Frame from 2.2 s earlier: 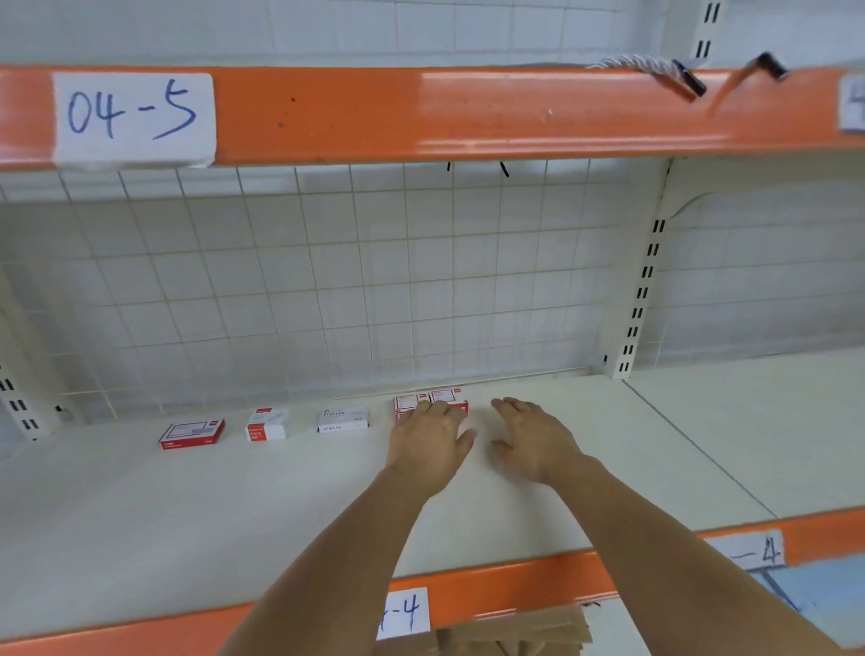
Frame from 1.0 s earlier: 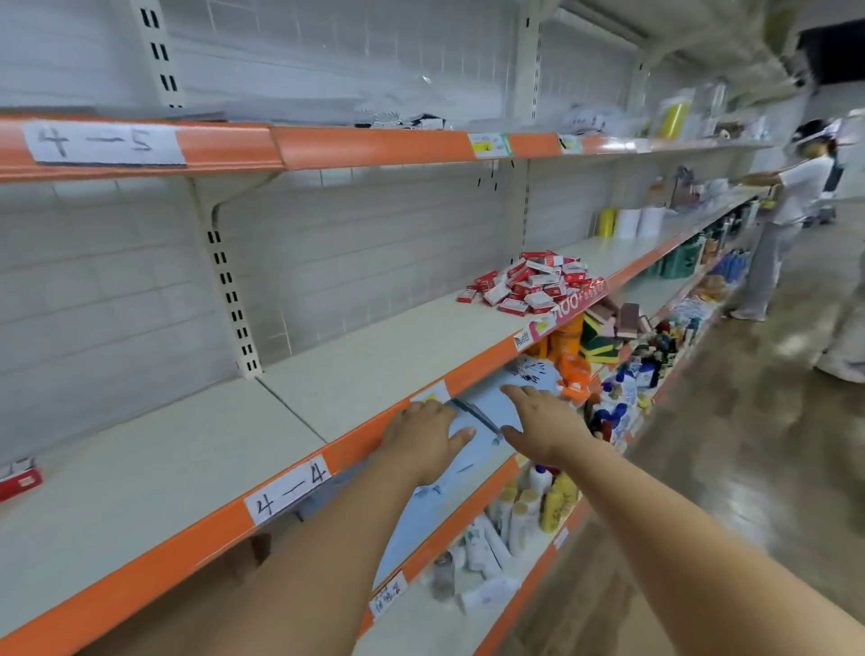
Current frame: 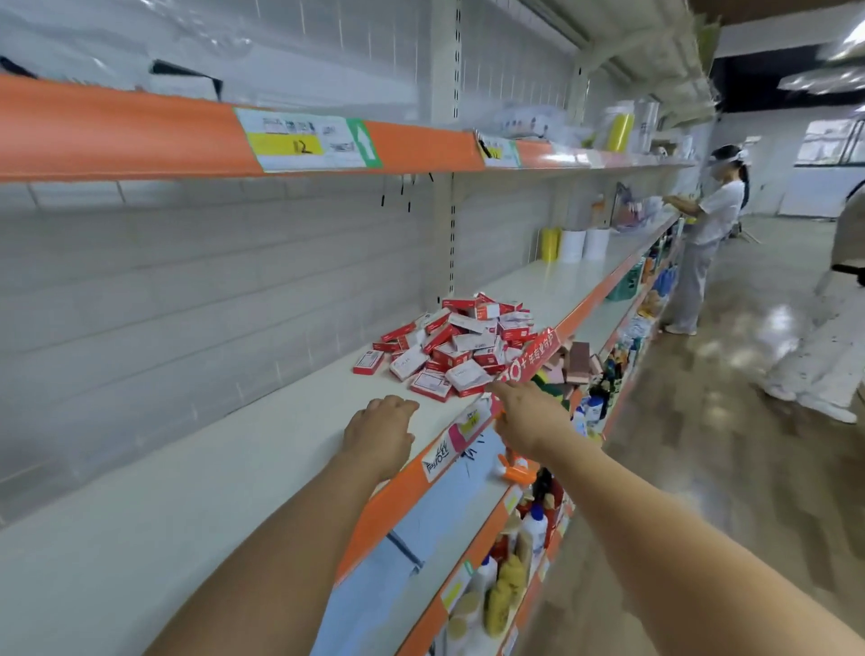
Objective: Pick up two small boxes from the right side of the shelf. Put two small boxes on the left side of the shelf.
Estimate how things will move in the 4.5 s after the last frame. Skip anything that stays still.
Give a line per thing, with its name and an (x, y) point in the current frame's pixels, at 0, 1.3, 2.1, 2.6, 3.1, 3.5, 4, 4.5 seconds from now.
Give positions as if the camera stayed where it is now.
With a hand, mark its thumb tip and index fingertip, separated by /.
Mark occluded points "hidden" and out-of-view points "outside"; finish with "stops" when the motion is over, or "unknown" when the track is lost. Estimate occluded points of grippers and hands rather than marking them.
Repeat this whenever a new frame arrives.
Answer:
small red and white box: (431, 384) (415, 390) (238, 589) hidden hidden hidden hidden hidden
white staples box: hidden (430, 373) (253, 533) outside hidden hidden hidden hidden
left hand: (411, 427)/(416, 394) (411, 398)/(402, 376) (190, 611)/(168, 567) unknown
right hand: (510, 412)/(487, 380) (440, 372)/(426, 354) (271, 531)/(234, 509) outside unknown

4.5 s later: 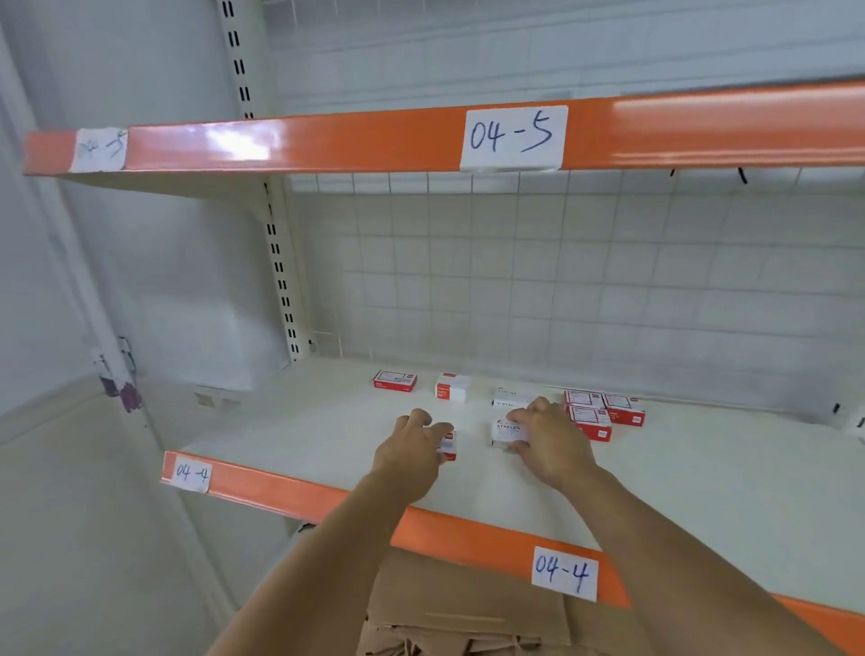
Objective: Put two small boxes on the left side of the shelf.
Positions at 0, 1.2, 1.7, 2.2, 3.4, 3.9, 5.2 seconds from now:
white staples box: (511, 398) (511, 398) (511, 398) (511, 398) (502, 396) (516, 362) (525, 374)
small red and white box: (445, 444) (442, 414) stops
left hand: (442, 445)/(450, 416) (490, 426)/(499, 402) (497, 417)/(501, 407) (475, 395)/(490, 391) (470, 392)/(491, 371) (500, 369)/(497, 346) (497, 369)/(500, 364)
right hand: (509, 439)/(505, 408) (543, 445)/(525, 415) (535, 426)/(529, 421) (501, 421)/(513, 400) (515, 400)/(501, 366) (536, 366)/(534, 351) (541, 386)/(540, 366)

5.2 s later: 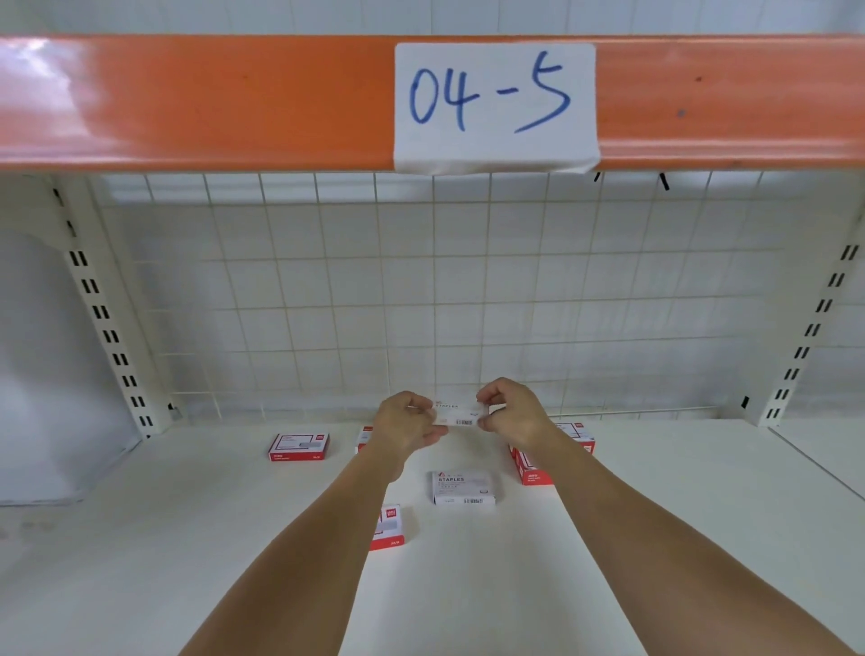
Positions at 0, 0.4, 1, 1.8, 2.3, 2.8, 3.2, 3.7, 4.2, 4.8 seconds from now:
white staples box: (461, 414) (453, 427) (450, 440) stops
small red and white box: (387, 527) (387, 527) (387, 527) (387, 527) (387, 527) (341, 562) (284, 546) (249, 488) (270, 469) (275, 475)
white staples box: (462, 488) (462, 488) (462, 488) (461, 465) (452, 463) (462, 465) stops
left hand: (430, 414)/(432, 408) (438, 445)/(428, 415) (410, 437)/(423, 421) (435, 448)/(451, 421) (420, 448)/(445, 422) (333, 479)/(350, 461) (309, 516)/(311, 497) (253, 481)/(279, 456) (260, 469)/(283, 449) (266, 483)/(274, 460)
right hand: (483, 427)/(478, 402) (480, 429)/(473, 412) (480, 454)/(466, 444) (485, 463)/(462, 450) (474, 508)/(461, 487) (381, 532)/(378, 515) (338, 518)/(325, 509) (297, 500)/(285, 472) (302, 485)/(294, 462) (310, 494)/(311, 470)

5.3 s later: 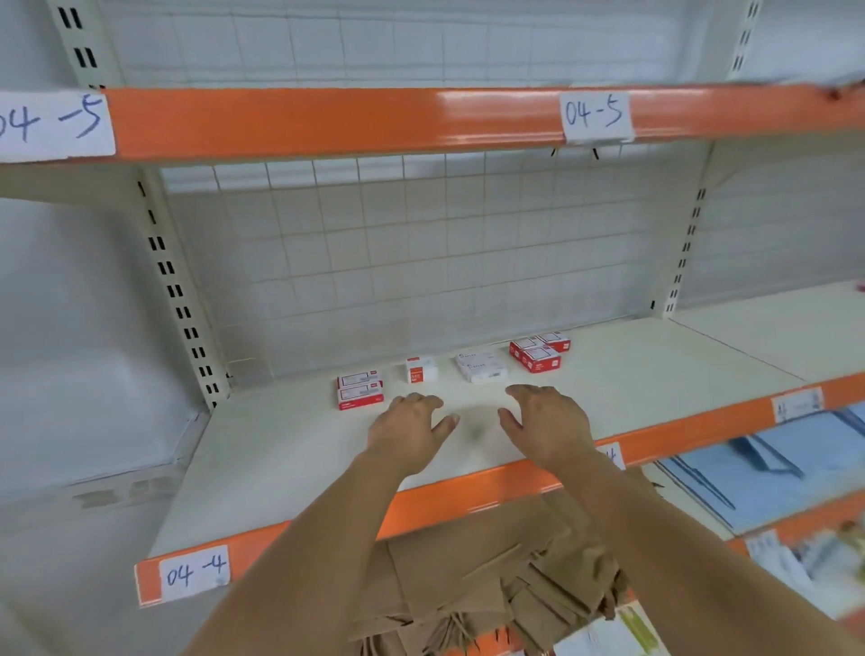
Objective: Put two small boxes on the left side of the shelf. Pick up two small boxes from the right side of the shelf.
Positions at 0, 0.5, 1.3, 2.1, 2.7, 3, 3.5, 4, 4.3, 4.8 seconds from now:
left hand: (455, 409)/(440, 393) (610, 460)/(594, 441) outside outside outside outside outside outside outside outside
right hand: (500, 401)/(506, 379) (668, 464)/(681, 450) outside outside outside outside outside outside outside outside

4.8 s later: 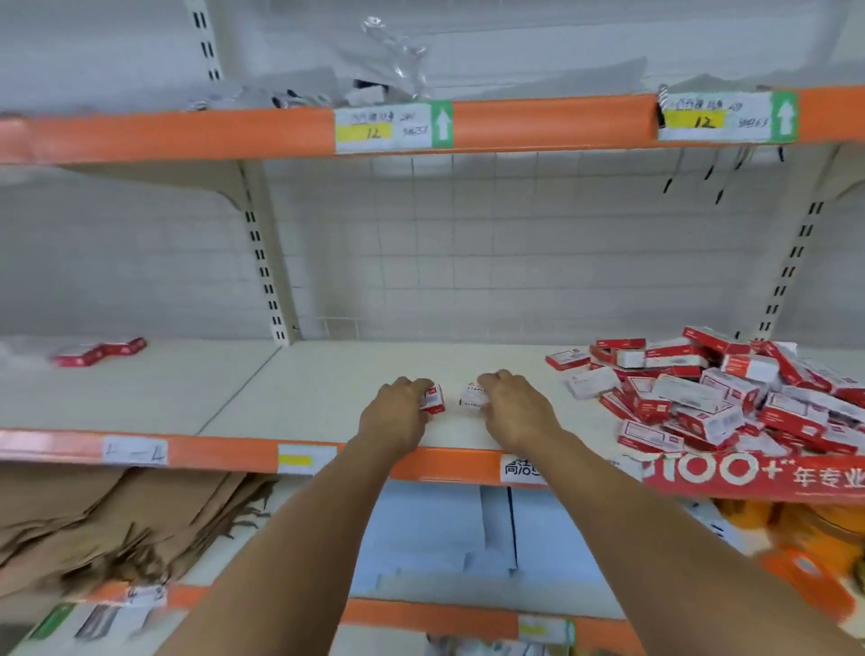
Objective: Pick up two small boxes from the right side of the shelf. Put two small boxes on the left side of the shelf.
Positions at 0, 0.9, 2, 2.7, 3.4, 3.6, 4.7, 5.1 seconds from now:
small red and white box: (431, 399) outside outside outside outside outside outside outside
white staples box: (474, 395) outside outside outside outside stops
left hand: (421, 409)/(427, 380) outside outside outside outside outside outside outside
right hand: (490, 404)/(482, 384) outside outside outside outside outside outside outside

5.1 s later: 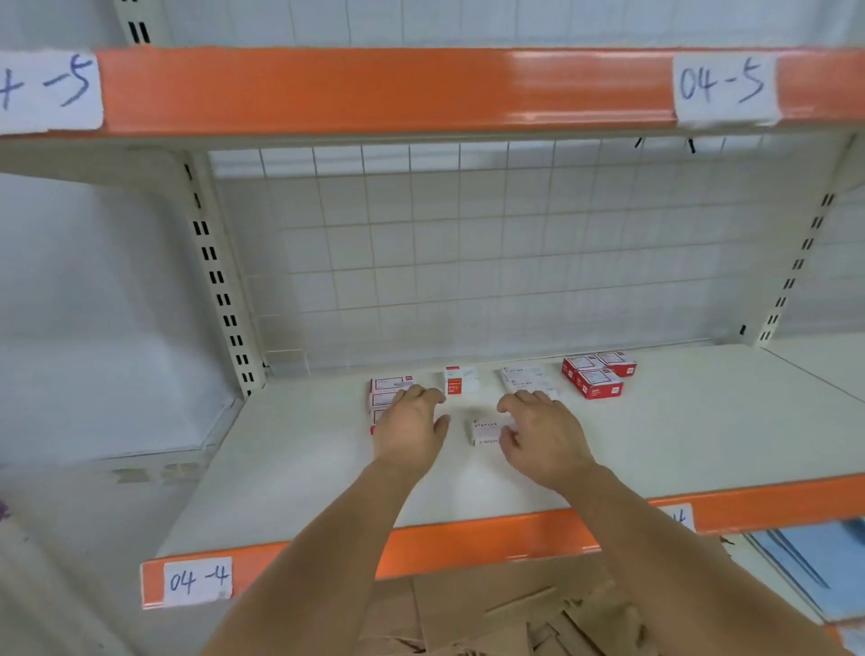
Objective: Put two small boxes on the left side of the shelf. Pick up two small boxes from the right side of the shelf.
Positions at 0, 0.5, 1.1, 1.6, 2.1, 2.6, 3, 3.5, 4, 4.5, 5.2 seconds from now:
white staples box: (488, 431) (528, 442) (538, 409) (536, 409) (533, 408) (536, 403) (517, 407) (517, 407) hidden hidden hidden
left hand: (439, 407)/(437, 389) (512, 449)/(516, 422) (522, 403)/(517, 404) (516, 409)/(515, 390) (524, 404)/(519, 390) (530, 400)/(521, 380) (616, 387)/(602, 375) outside outside outside outside
right hand: (505, 422)/(496, 401) (565, 444)/(546, 424) (568, 408)/(559, 396) (570, 407)/(556, 386) (566, 400)/(558, 391) (565, 396)/(563, 386) (677, 399)/(675, 384) outside outside outside outside

